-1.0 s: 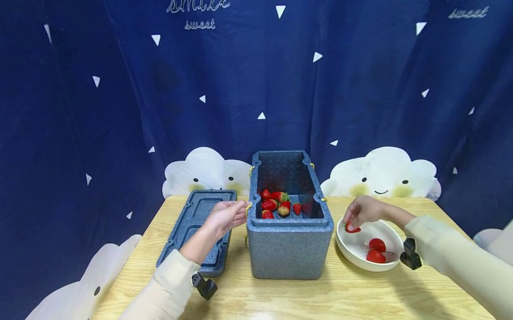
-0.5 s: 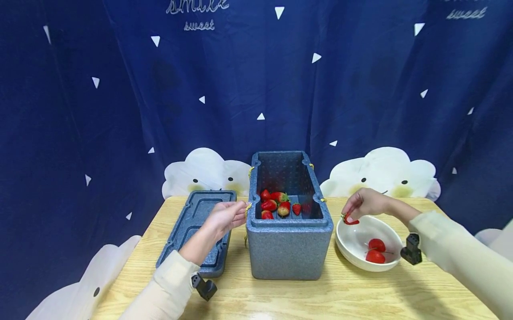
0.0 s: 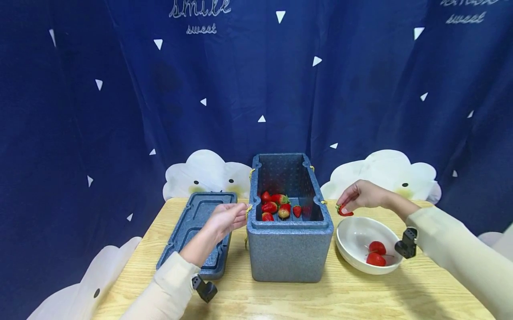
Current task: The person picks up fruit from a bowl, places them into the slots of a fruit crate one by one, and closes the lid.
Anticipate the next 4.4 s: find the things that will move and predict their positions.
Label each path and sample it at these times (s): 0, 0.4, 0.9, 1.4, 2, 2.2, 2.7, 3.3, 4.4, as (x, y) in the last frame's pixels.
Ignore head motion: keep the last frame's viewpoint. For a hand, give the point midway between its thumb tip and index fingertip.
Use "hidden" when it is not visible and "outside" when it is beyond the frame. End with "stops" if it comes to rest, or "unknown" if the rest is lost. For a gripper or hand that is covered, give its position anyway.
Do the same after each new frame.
red strawberry with green top: (345, 211) (342, 201) (338, 190) (327, 179) (309, 165) (301, 162) (285, 154) (277, 158) hidden
right hand: (343, 209) (340, 199) (336, 188) (326, 178) (307, 162) (300, 159) (284, 151) (276, 157) (298, 155)

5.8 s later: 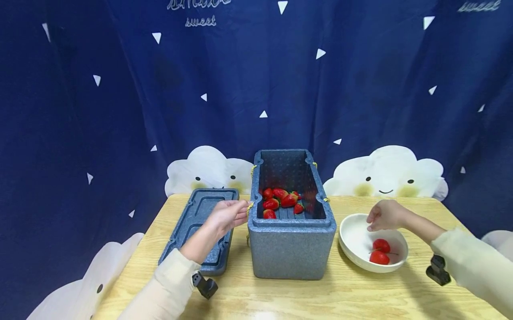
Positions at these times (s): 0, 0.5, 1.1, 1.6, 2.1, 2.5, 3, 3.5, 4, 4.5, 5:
red cherry with thin stem: (382, 245) (379, 249) (376, 252) (370, 242) (364, 231) (360, 220) (354, 204) (344, 190) (331, 177) (312, 164) (296, 155)

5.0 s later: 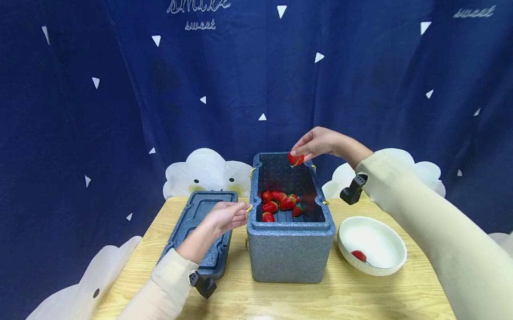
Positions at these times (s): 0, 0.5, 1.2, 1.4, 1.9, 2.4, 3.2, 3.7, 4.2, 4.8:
red cherry with thin stem: (296, 158) (282, 155) (284, 218) stops
red cherry with thin stem: (359, 256) (359, 256) (359, 256) (359, 256) (359, 256) (359, 256) (358, 255) (361, 248) (362, 240) (363, 243)
right hand: (295, 153) (281, 151) (290, 163) (298, 159) (333, 178) (353, 221) (359, 254) (363, 248) (362, 241) (364, 242)

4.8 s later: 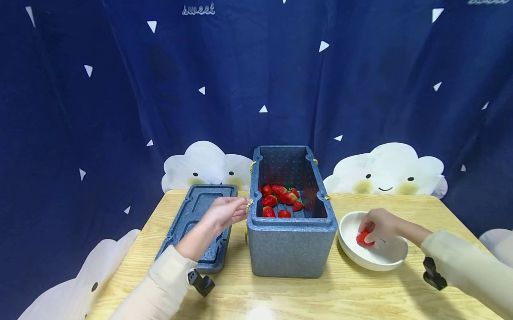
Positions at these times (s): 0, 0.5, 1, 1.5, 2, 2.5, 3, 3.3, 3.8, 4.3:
red cherry with thin stem: (365, 239) (360, 228) (354, 212) (346, 197) (335, 178) (316, 160) (294, 166) (283, 164) (273, 167) (277, 176)
right hand: (365, 238) (360, 228) (354, 211) (348, 195) (337, 175) (318, 157) (294, 161) (284, 160) (275, 162) (278, 171)

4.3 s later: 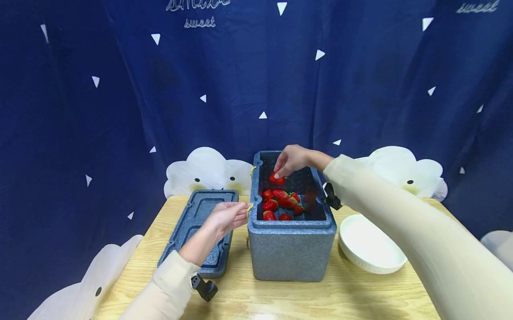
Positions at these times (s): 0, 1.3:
red cherry with thin stem: (277, 180) (286, 212)

